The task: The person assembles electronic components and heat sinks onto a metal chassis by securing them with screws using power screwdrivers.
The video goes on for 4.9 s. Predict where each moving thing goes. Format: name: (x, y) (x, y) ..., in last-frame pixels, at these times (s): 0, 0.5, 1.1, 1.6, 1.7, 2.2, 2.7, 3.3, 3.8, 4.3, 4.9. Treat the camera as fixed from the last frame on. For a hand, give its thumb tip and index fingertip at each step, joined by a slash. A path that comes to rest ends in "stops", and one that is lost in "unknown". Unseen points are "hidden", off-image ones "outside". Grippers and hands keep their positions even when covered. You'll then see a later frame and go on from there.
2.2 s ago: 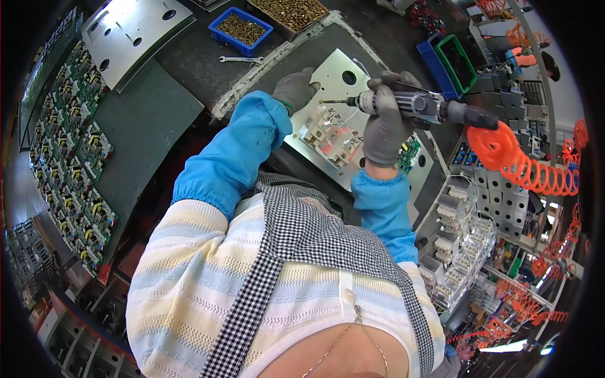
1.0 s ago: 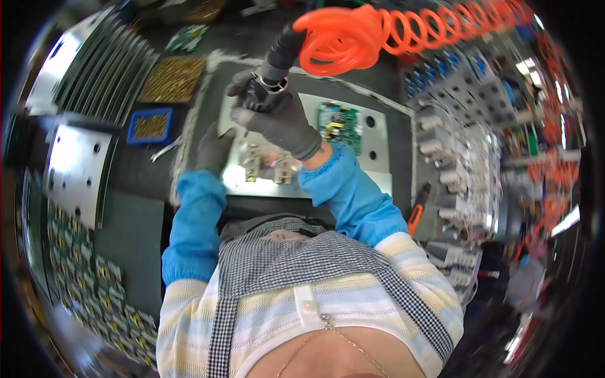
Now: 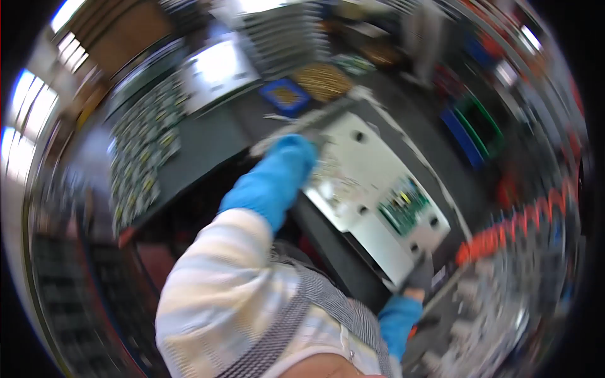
assembled metal chassis with components: (373, 197) (355, 177) (191, 256) (195, 345) (197, 355) (216, 368) outside outside outside hidden hidden
left hand: (330, 143)/(326, 140) (283, 147)/(285, 152) (160, 292)/(169, 285) outside outside outside outside outside outside (211, 377)/outside (202, 253)/(207, 254)
right hand: (429, 254)/(420, 247) (426, 238)/(433, 240) (234, 265)/(255, 233) (168, 329)/(162, 316) (175, 337)/(169, 329) outside/(200, 373) outside outside outside (231, 338)/(233, 330) (303, 211)/(306, 203)

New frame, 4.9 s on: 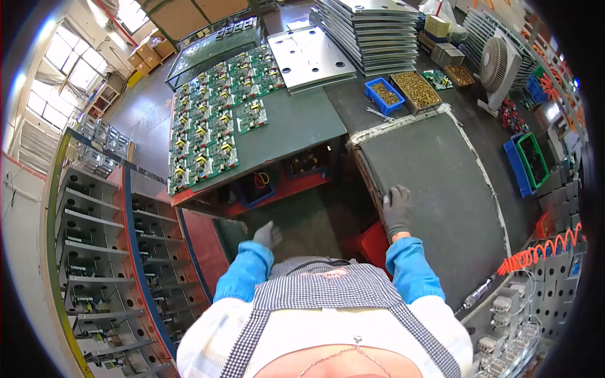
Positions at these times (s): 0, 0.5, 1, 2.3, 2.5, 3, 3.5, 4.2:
metal plate with rectangular cutout: (307, 57) (307, 57) (309, 59) (299, 44) (301, 40) (374, 81) (434, 201) (436, 197)
left hand: (270, 222)/(274, 224) (281, 87)/(283, 91) (295, 90)/(294, 92) (276, 58)/(286, 56) (280, 83)/(286, 72) (301, 64)/(310, 56) (377, 168)/(381, 177) (407, 163)/(405, 172)
right hand: (389, 197)/(393, 190) (389, 198)/(394, 192) (401, 199)/(404, 195) (335, 108)/(336, 103) (333, 80)/(326, 82) (442, 150)/(441, 145) (473, 288)/(474, 282) (484, 237)/(489, 237)

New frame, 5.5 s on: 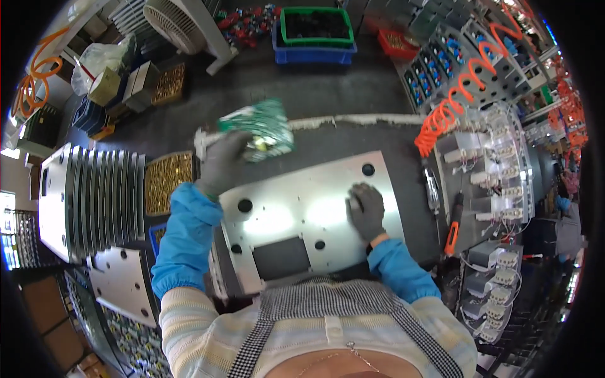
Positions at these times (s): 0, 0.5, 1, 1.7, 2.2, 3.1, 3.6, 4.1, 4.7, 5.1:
green circuit board: (259, 130) (352, 206) (333, 192) (332, 194) stops
orange and black electric screwdriver: (454, 227) (454, 227) (454, 227) (454, 227) (454, 227) (454, 227) (454, 227) (458, 217) (476, 208) (480, 232)
handful of small brass screws: hidden hidden hidden hidden hidden hidden hidden hidden (164, 241) (300, 231)
left hand: (253, 155)/(252, 138) (331, 221)/(333, 202) (317, 224)/(317, 220) (317, 223)/(315, 219) (314, 223)/(314, 219) (268, 225)/(272, 221) (175, 227)/(165, 229) (169, 225)/(162, 224) (153, 240)/(152, 234) (289, 231)/(293, 220)
right hand: (352, 202)/(353, 193) (373, 204)/(361, 198) (355, 203)/(346, 196) (356, 203)/(356, 191) (357, 206)/(356, 195) (416, 201)/(417, 187) (455, 228)/(450, 213) (459, 211)/(459, 200) (483, 216)/(464, 171) (504, 238)/(486, 182)

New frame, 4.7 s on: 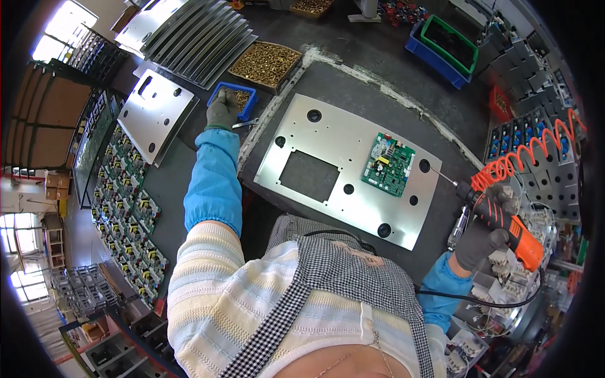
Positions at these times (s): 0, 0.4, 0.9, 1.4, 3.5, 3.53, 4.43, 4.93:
orange and black electric screwdriver: (503, 224) (499, 243) (476, 260) (471, 258) (458, 121) (457, 122) (462, 201) (457, 199)
handful of small brass screws: (227, 97) (348, 157) (378, 210) (377, 212) hidden hidden (361, 176) (361, 179)
left hand: (220, 90)/(223, 86) (340, 148)/(349, 146) (376, 220)/(377, 211) (377, 218)/(378, 212) (363, 177)/(360, 175) (363, 177)/(360, 176) (354, 167)/(363, 173) (358, 167)/(365, 178)
right hand: (504, 240)/(504, 199) (514, 269)/(520, 212) (470, 256)/(488, 221) (469, 252)/(461, 230) (433, 119)/(439, 123) (433, 120)/(440, 123) (457, 190)/(468, 168) (447, 188)/(460, 170)

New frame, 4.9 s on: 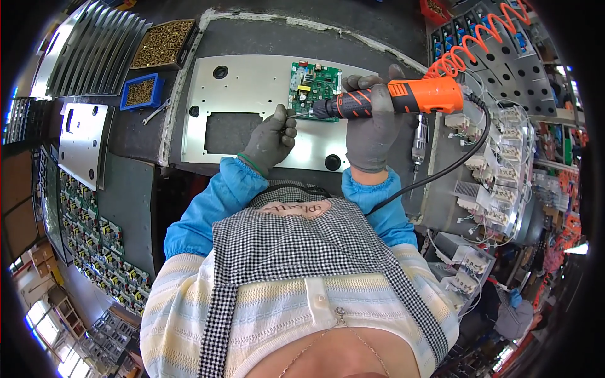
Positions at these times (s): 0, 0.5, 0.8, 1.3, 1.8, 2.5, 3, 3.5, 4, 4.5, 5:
orange and black electric screwdriver: (392, 98) (392, 102) (389, 103) (385, 101) (378, 100) (307, 74) (320, 71) (358, 71) (371, 82) (381, 95) (390, 106)
handful of small brass screws: (285, 117) (285, 117) (285, 118) (286, 125) (286, 141) (282, 135) (275, 130) (276, 121) (281, 120) (285, 119) (292, 123)
left hand: (277, 106)/(290, 114) (278, 107)/(290, 113) (277, 109)/(289, 116) (280, 110)/(292, 120) (281, 122)/(297, 127) (282, 123)/(288, 123) (268, 116)/(281, 122) (268, 110)/(280, 117) (275, 108)/(286, 116) (280, 108)/(288, 117) (286, 111)/(296, 117)
right hand: (377, 90)/(391, 67) (379, 91)/(394, 73) (379, 90)/(391, 76) (373, 89)/(388, 77) (355, 90)/(375, 75) (269, 101)/(285, 75) (286, 105)/(296, 59) (326, 76)/(336, 42) (352, 78)/(348, 69) (369, 86)/(382, 68) (377, 95)/(392, 81)

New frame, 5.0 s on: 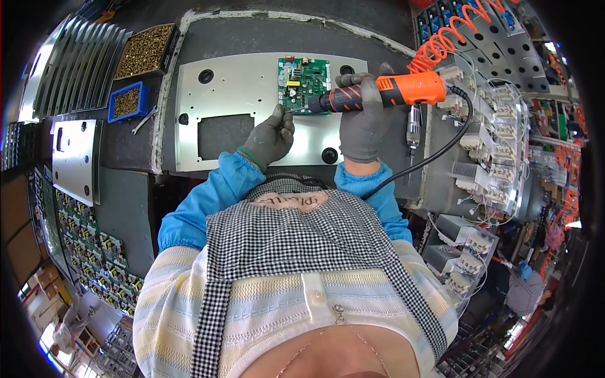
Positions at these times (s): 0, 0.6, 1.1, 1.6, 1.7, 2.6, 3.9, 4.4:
orange and black electric screwdriver: (381, 93) (414, 110) (406, 108) (383, 82) (377, 83) (390, 101) outside (286, 1)
handful of small brass screws: (283, 117) (288, 138) (284, 137) (286, 132) (286, 135) (288, 132) hidden hidden
left hand: (276, 106)/(286, 111) (288, 125)/(301, 124) (285, 121)/(294, 123) (283, 118)/(294, 125) (285, 117)/(295, 127) (283, 114)/(295, 118) (247, 132)/(258, 119) (137, 114)/(138, 106)
right hand: (367, 82)/(382, 67) (398, 97)/(413, 85) (378, 97)/(405, 82) (342, 91)/(363, 66) (340, 95)/(359, 66) (377, 88)/(391, 75) (267, 18)/outside (262, 15)/outside

